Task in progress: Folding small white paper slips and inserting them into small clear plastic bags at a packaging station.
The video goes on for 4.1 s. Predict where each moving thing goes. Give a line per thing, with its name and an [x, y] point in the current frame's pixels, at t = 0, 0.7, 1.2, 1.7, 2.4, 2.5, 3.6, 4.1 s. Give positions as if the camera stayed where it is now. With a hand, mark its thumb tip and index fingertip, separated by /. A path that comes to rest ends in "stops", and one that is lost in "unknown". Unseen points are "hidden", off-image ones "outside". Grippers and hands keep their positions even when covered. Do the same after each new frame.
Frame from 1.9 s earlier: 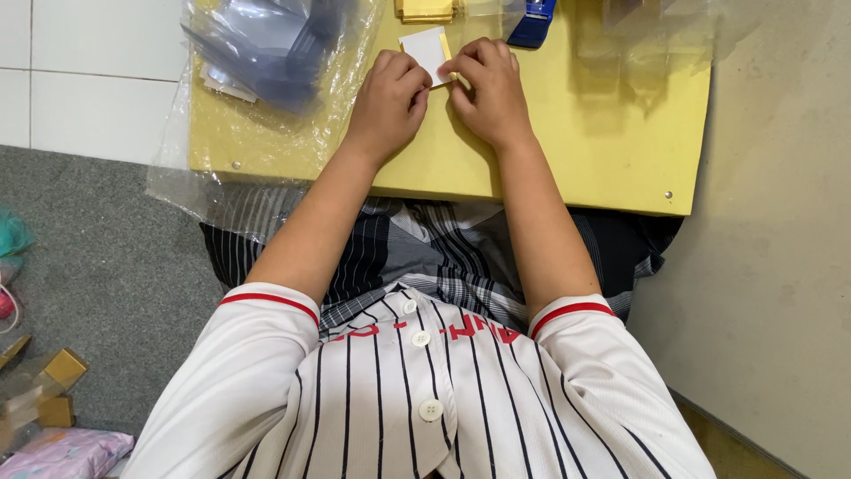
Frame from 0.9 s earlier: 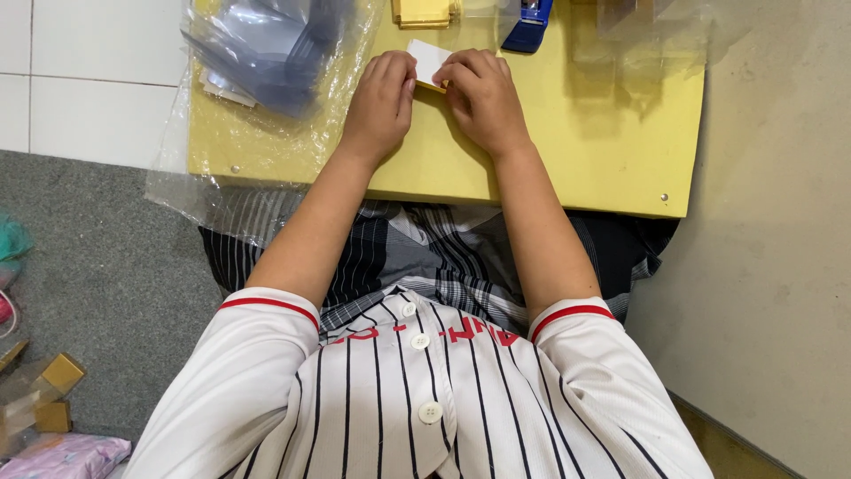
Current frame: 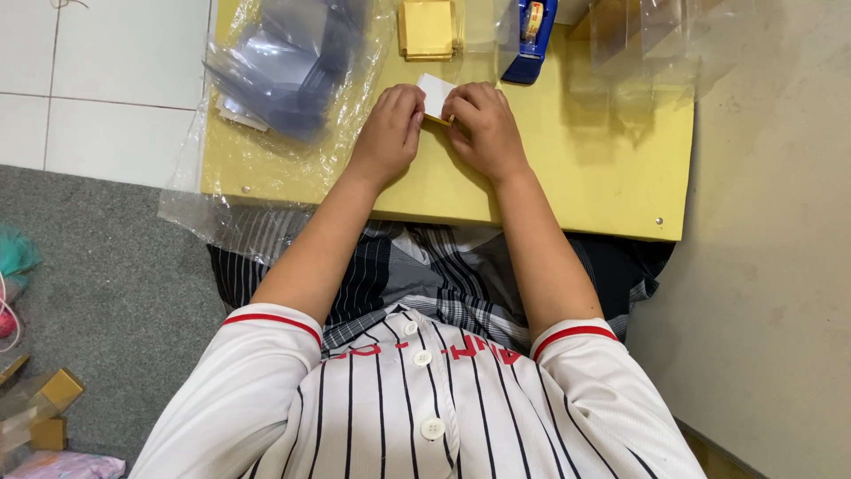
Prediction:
small gold and white folding card: [435, 98] [439, 101] [439, 102] [441, 105] [442, 109] [441, 109] [442, 109] [447, 116]
left hand: [416, 114]/[419, 117] [422, 120]/[428, 114] [422, 119]/[426, 114] [425, 124]/[430, 121] [429, 126]/[432, 124] [429, 126]/[432, 124] [424, 118]/[427, 116] [431, 127]/[434, 123]
right hand: [451, 121]/[448, 118] [451, 128]/[454, 124] [453, 131]/[454, 125] [453, 135]/[458, 129] [455, 135]/[463, 130] [457, 135]/[463, 131] [458, 132]/[464, 126] [437, 126]/[465, 135]

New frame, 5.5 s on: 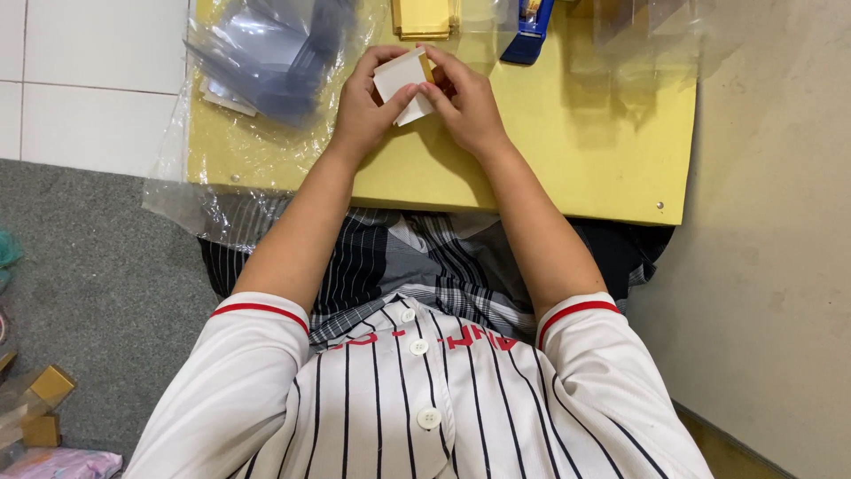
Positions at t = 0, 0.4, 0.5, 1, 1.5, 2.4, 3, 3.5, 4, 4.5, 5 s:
small gold and white folding card: [404, 87] [398, 83] [401, 87] [402, 89] [404, 91] [402, 66] [409, 65] [415, 61] [414, 73] [418, 70] [422, 67]
left hand: [418, 86]/[407, 57] [404, 75]/[396, 70] [407, 77]/[401, 71] [410, 81]/[404, 74] [414, 83]/[406, 79] [404, 77]/[362, 23] [409, 85]/[402, 35] [409, 89]/[407, 34] [418, 94]/[416, 60] [425, 96]/[417, 102] [412, 97]/[417, 95]
right hand: [423, 84]/[421, 45] [413, 69]/[411, 53] [417, 74]/[415, 56] [421, 74]/[417, 61] [427, 76]/[423, 70] [446, 73]/[424, 63] [421, 88]/[432, 72] [429, 80]/[448, 58] [443, 92]/[438, 85] [442, 89]/[435, 89] [440, 98]/[435, 91]

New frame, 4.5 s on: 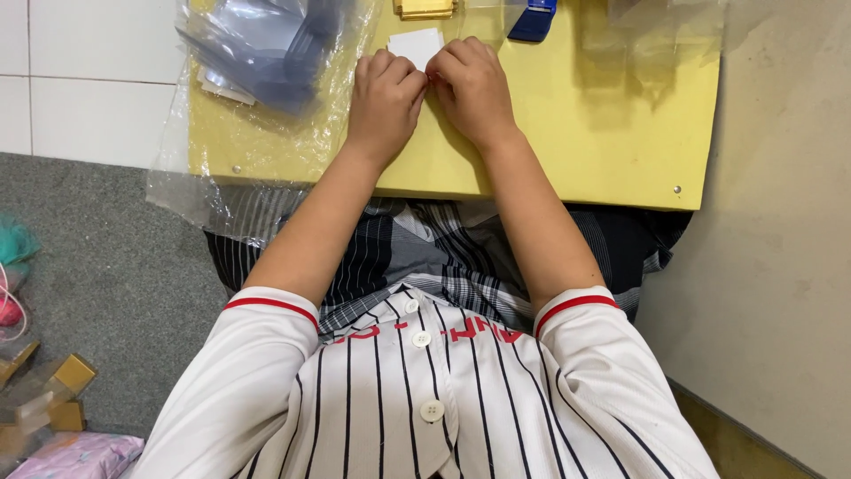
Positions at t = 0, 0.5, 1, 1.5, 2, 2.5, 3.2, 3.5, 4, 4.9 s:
small gold and white folding card: [416, 53] [421, 50] [420, 50] [421, 51] [420, 50] [421, 52] [419, 52] [420, 52] [420, 77] [427, 66]
left hand: [425, 80]/[417, 87] [412, 82]/[416, 80] [417, 99]/[433, 74] [419, 78]/[419, 77] [419, 79]/[409, 57] [399, 72]/[401, 64] [399, 72]/[405, 49] [417, 76]/[411, 44] [384, 78]/[405, 73] [427, 86]/[430, 68]
right hand: [442, 73]/[435, 73] [441, 82]/[435, 76] [439, 78]/[446, 87] [443, 78]/[443, 81] [438, 80]/[436, 76] [458, 76]/[446, 49] [446, 68]/[439, 71] [446, 66]/[438, 67] [460, 75]/[439, 56] [445, 68]/[440, 67]

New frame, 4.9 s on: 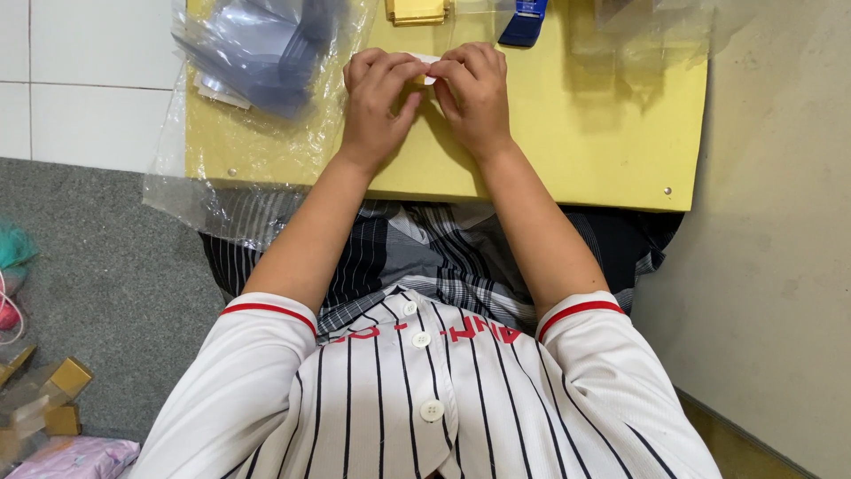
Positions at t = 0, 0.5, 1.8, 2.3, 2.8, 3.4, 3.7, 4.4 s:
left hand: [419, 89]/[422, 72] [405, 88]/[408, 84] [398, 78]/[406, 76] [394, 82]/[405, 77] [397, 74]/[403, 75] [407, 88]/[410, 91] [404, 99]/[411, 87] [406, 97]/[410, 76]
right hand: [437, 72]/[431, 71] [425, 81]/[428, 83] [438, 78]/[430, 78] [439, 79]/[430, 81] [439, 77]/[429, 79] [430, 80]/[433, 83] [440, 78]/[443, 90] [447, 81]/[437, 72]

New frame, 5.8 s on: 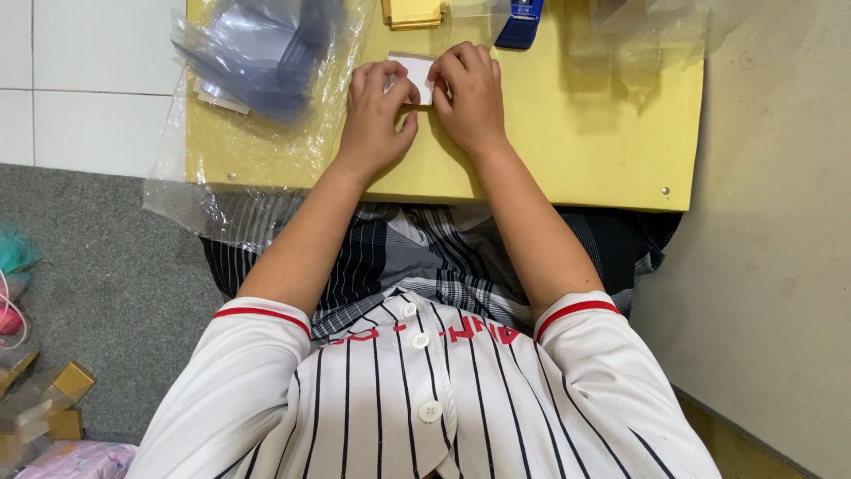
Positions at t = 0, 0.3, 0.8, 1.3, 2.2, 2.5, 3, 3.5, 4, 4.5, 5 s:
small gold and white folding card: [412, 81] [413, 74] [404, 66] [411, 74] [412, 87] [425, 74] [423, 79] [426, 80] [439, 66] [432, 58] [488, 49]
left hand: [411, 112]/[411, 102] [401, 107]/[402, 99] [399, 88]/[399, 47] [420, 106]/[394, 42] [403, 62]/[409, 54] [422, 44]/[429, 37] [425, 47]/[430, 43] [428, 56]/[425, 27] [419, 54]/[423, 32] [410, 45]/[412, 27] [418, 54]/[422, 32]
right hand: [441, 80]/[435, 79] [442, 77]/[440, 56] [431, 76]/[433, 63] [438, 70]/[439, 71] [438, 75]/[431, 57] [445, 61]/[435, 49] [437, 69]/[434, 51] [443, 62]/[443, 43] [459, 50]/[458, 30] [467, 46]/[473, 18] [490, 57]/[492, 47]

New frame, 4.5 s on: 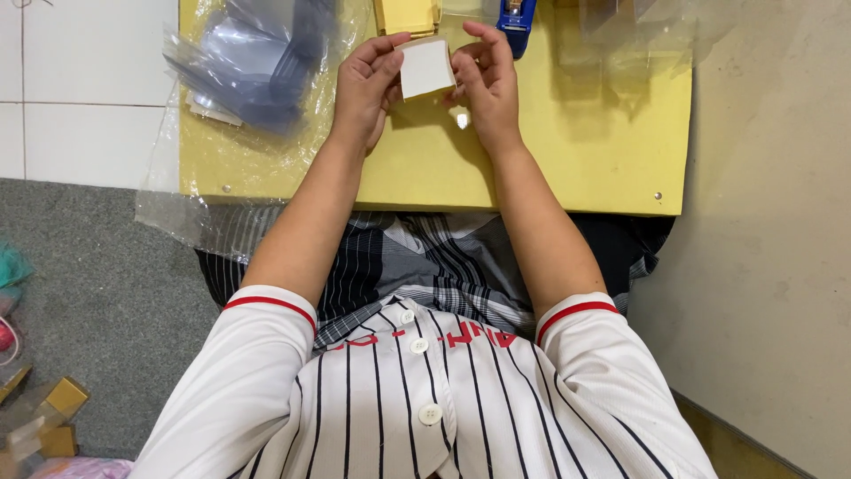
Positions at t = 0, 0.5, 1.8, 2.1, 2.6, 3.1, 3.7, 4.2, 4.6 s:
small gold and white folding card: [425, 68] [481, 59] outside [465, 21] [431, 44] [430, 50] [416, 50] [445, 21] [456, 5]
clear plastic box sleeve: [468, 16] [468, 16] [413, 20] [406, 14] [413, 12] [413, 11] [411, 15] [418, 21] [425, 21]
left hand: [403, 55]/[405, 37] [412, 64]/[415, 42] [432, 69]/outside [404, 39]/outside [407, 38]/outside [395, 37]/[380, 1] [390, 33]/outside [426, 51]/outside [411, 39]/[395, 0]
right hand: [460, 56]/[465, 28] [482, 67]/[485, 56] outside [470, 34]/[473, 38] [433, 52]/[440, 50] [444, 48]/[440, 51] [424, 68]/[425, 52] [460, 43]/[454, 35] [476, 31]/[468, 15]

